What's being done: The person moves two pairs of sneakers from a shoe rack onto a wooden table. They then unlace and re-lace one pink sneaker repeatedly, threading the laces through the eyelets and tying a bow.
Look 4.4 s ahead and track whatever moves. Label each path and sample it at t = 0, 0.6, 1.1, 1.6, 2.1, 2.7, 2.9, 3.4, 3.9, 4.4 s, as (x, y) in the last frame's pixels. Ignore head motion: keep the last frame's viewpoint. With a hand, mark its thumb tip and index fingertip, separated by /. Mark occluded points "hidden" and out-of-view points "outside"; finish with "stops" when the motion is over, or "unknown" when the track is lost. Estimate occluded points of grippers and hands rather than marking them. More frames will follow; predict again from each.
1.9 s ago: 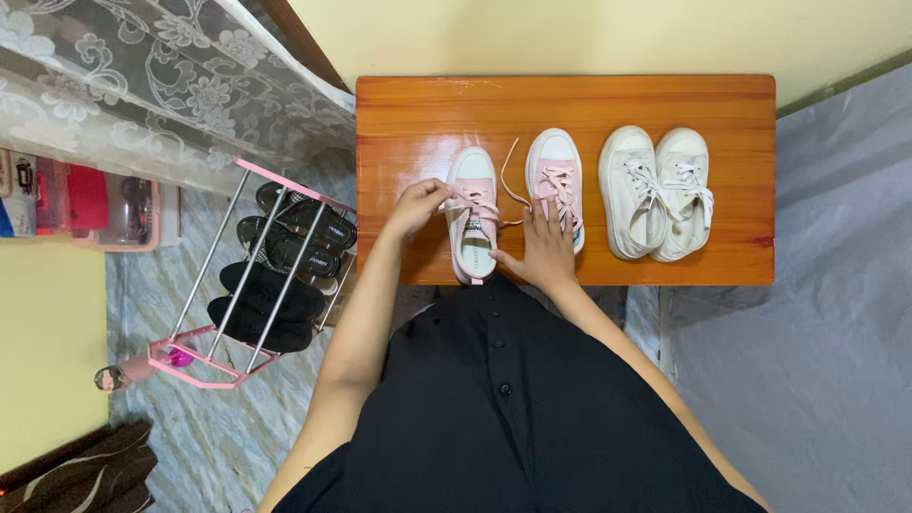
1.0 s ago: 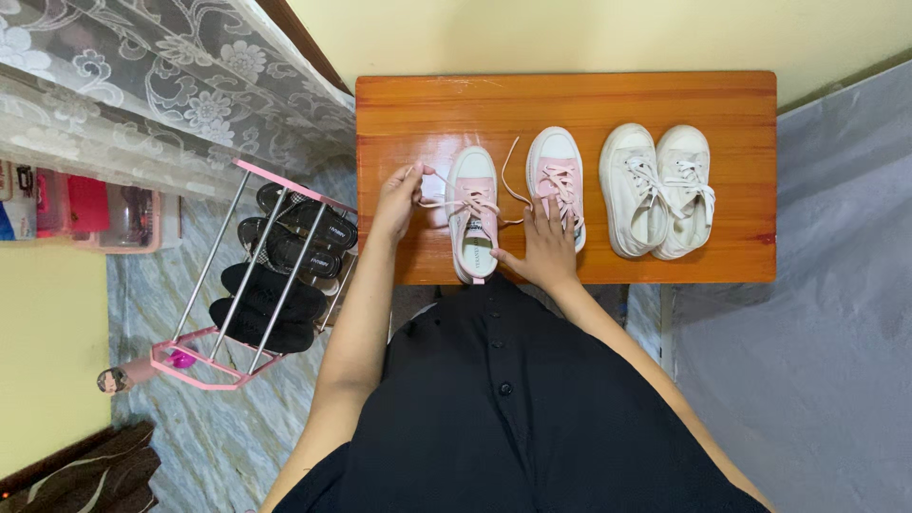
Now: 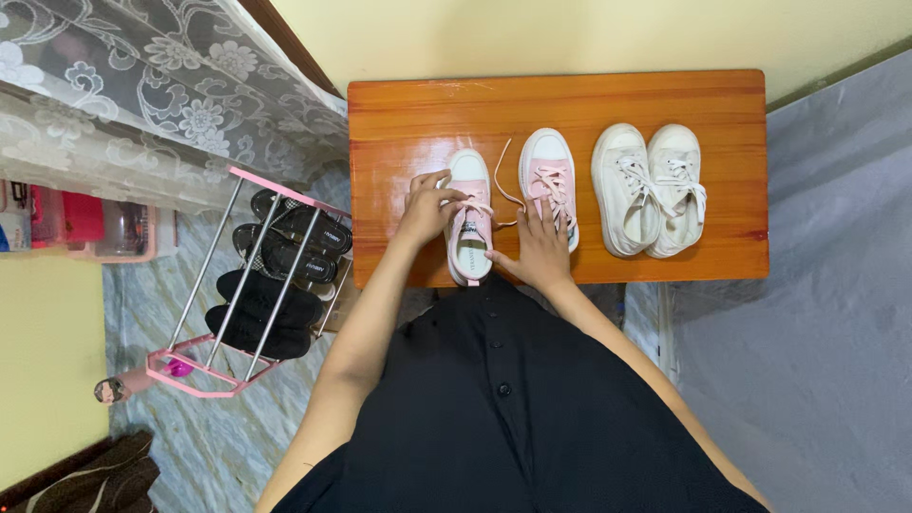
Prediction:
left hand: (460, 207)/(463, 198) (437, 192)/(434, 193) (452, 210)/(446, 205) (449, 205)/(445, 207) (456, 258)/(454, 255) (442, 223)/(438, 215) (455, 205)/(453, 202) (464, 192)/(461, 193) (462, 203)/(457, 200) (462, 192)/(457, 189)
right hand: (488, 255)/(523, 209) (488, 255)/(524, 209) (492, 246)/(520, 207) (489, 207)/(492, 200) (485, 254)/(489, 251) (495, 247)/(498, 221) (491, 248)/(493, 218) (490, 250)/(495, 223) (480, 230)/(489, 206) (478, 250)/(490, 209)

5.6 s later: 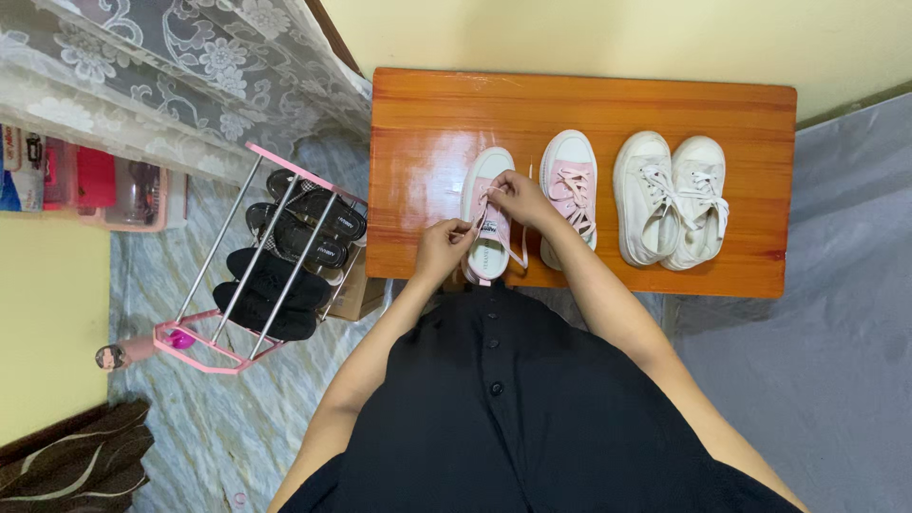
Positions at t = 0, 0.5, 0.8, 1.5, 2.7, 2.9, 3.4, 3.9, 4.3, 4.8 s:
pale pink shoelace: (492, 200) (492, 201) (496, 193) (500, 188) (512, 184) (513, 188) (520, 182) (521, 183) (522, 186) (530, 178)
right hand: (490, 193)/(495, 192) (492, 180)/(494, 197) (506, 167)/(503, 172) (521, 157)/(517, 168) (565, 162)/(561, 167) (554, 169)/(545, 175) (581, 160)/(575, 165) (580, 160)/(571, 160) (584, 161)/(572, 166) (624, 155)/(614, 157)

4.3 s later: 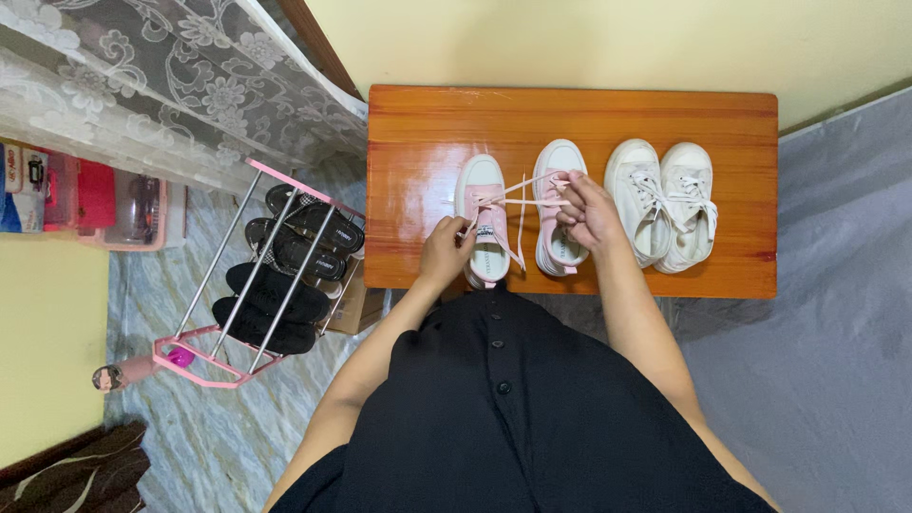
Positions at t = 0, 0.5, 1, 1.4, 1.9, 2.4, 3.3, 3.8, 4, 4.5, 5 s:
pale pink shoelace: (516, 200) (523, 191) (508, 196) (491, 203) (503, 202) (498, 211) (505, 214) (502, 216) (497, 216) (492, 213) (490, 212)
left hand: (475, 233)/(469, 227) (475, 234)/(471, 228) (477, 238)/(475, 226) (478, 244)/(479, 224) (474, 236)/(472, 226) (483, 236)/(470, 211) (483, 210)/(485, 205) (483, 206)/(477, 205) (490, 212)/(483, 210) (481, 197)/(482, 194) (483, 203)/(482, 210)
right hand: (575, 174)/(564, 180) (613, 168)/(604, 170) (534, 191)/(549, 163) (487, 195)/(487, 189) (521, 195)/(527, 196) (507, 211)/(506, 204) (526, 239)/(536, 220) (499, 267)/(519, 256) (495, 274)/(515, 259) (497, 273)/(513, 270) (496, 273)/(512, 270)

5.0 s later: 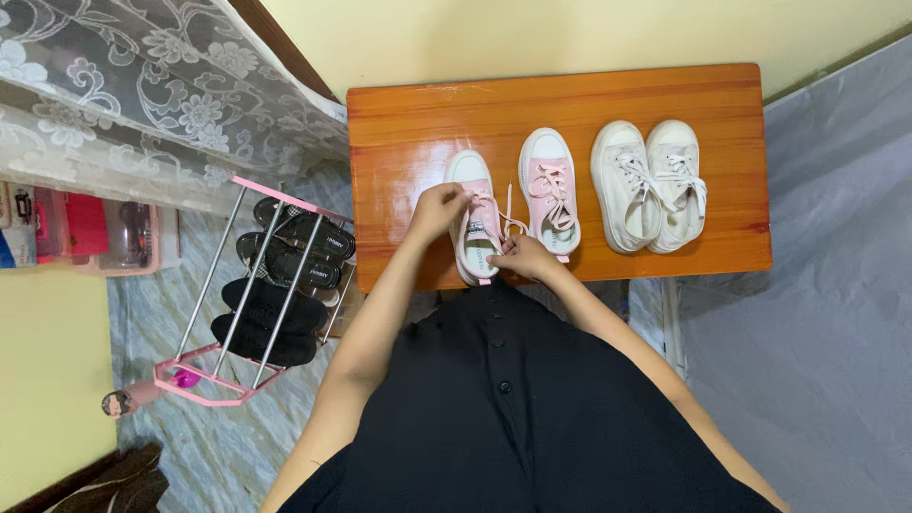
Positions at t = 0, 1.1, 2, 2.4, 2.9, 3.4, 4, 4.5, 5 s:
pale pink shoelace: (477, 202) (473, 202) (466, 205) (459, 202) (460, 202) (458, 204) (465, 203) (450, 196) (467, 203)
left hand: (469, 194)/(469, 201) (442, 180)/(453, 194) (438, 201)/(441, 209) (422, 192)/(422, 204) (413, 186)/(424, 187) (421, 192)/(405, 193) (447, 209)/(443, 206) (404, 175)/(407, 176) (461, 215)/(457, 209)

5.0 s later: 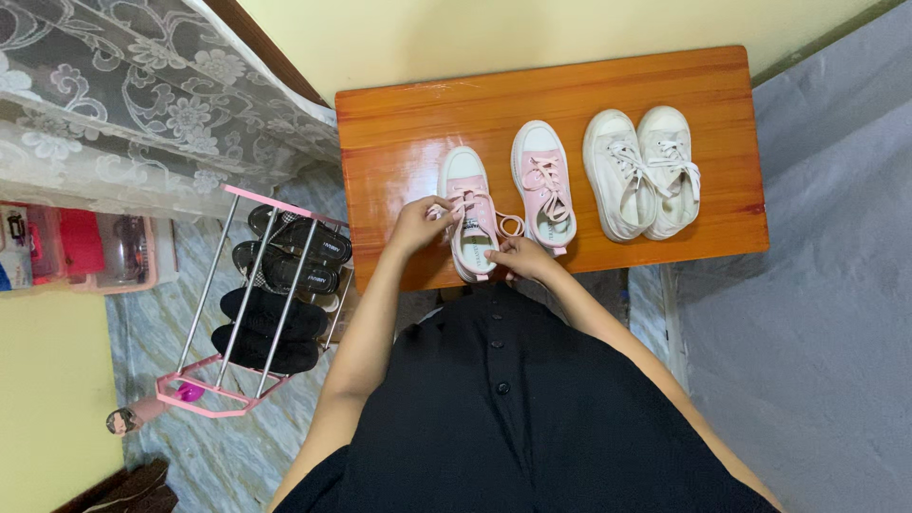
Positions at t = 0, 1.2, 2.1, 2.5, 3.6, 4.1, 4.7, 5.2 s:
pale pink shoelace: (460, 204) (466, 207) (461, 204) (460, 207) (463, 198) (462, 208) (460, 229) (458, 212)
left hand: (455, 216)/(450, 209) (456, 229)/(452, 225) (426, 200)/(431, 203) (437, 219)/(438, 223) (449, 211)/(448, 198) (466, 225)/(461, 228) (455, 242)/(445, 260) (453, 203)/(451, 198)
right hand: (486, 255)/(500, 258) (485, 205)/(486, 204) (492, 205)/(495, 200) (490, 206)/(494, 202) (491, 205)/(494, 204) (488, 222)/(492, 224) (494, 255)/(500, 254) (494, 262)/(503, 261)

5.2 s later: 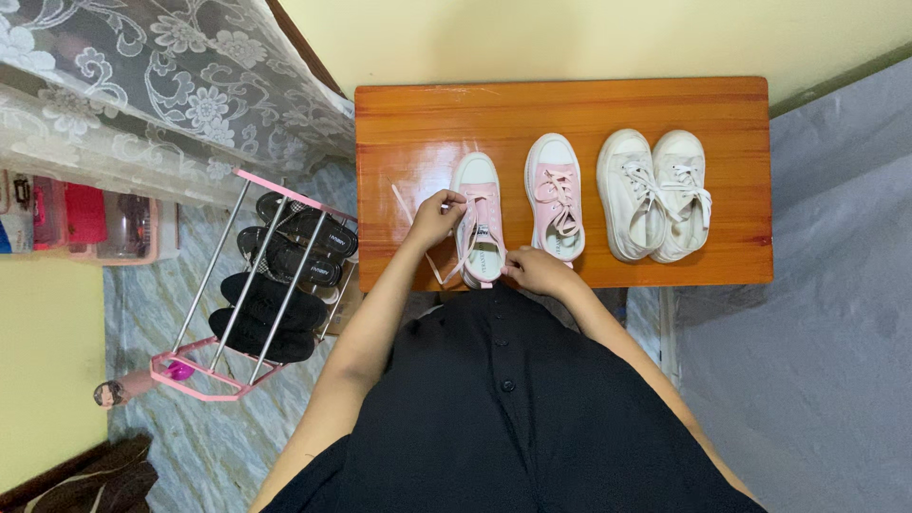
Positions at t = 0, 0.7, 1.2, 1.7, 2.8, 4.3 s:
pale pink shoelace: (469, 217) (468, 209) (471, 198) (474, 202) (475, 196) (485, 186)
left hand: (464, 207)/(462, 202) (468, 203)/(464, 199) (472, 183)/(470, 183) (474, 241)/(460, 243) (469, 237)/(460, 239) (467, 231)/(456, 237)
right hand: (501, 270)/(510, 269) (490, 225)/(501, 222) (488, 253)/(505, 244) (496, 200)/(506, 191) (487, 175)/(484, 184) (507, 168)/(500, 170)

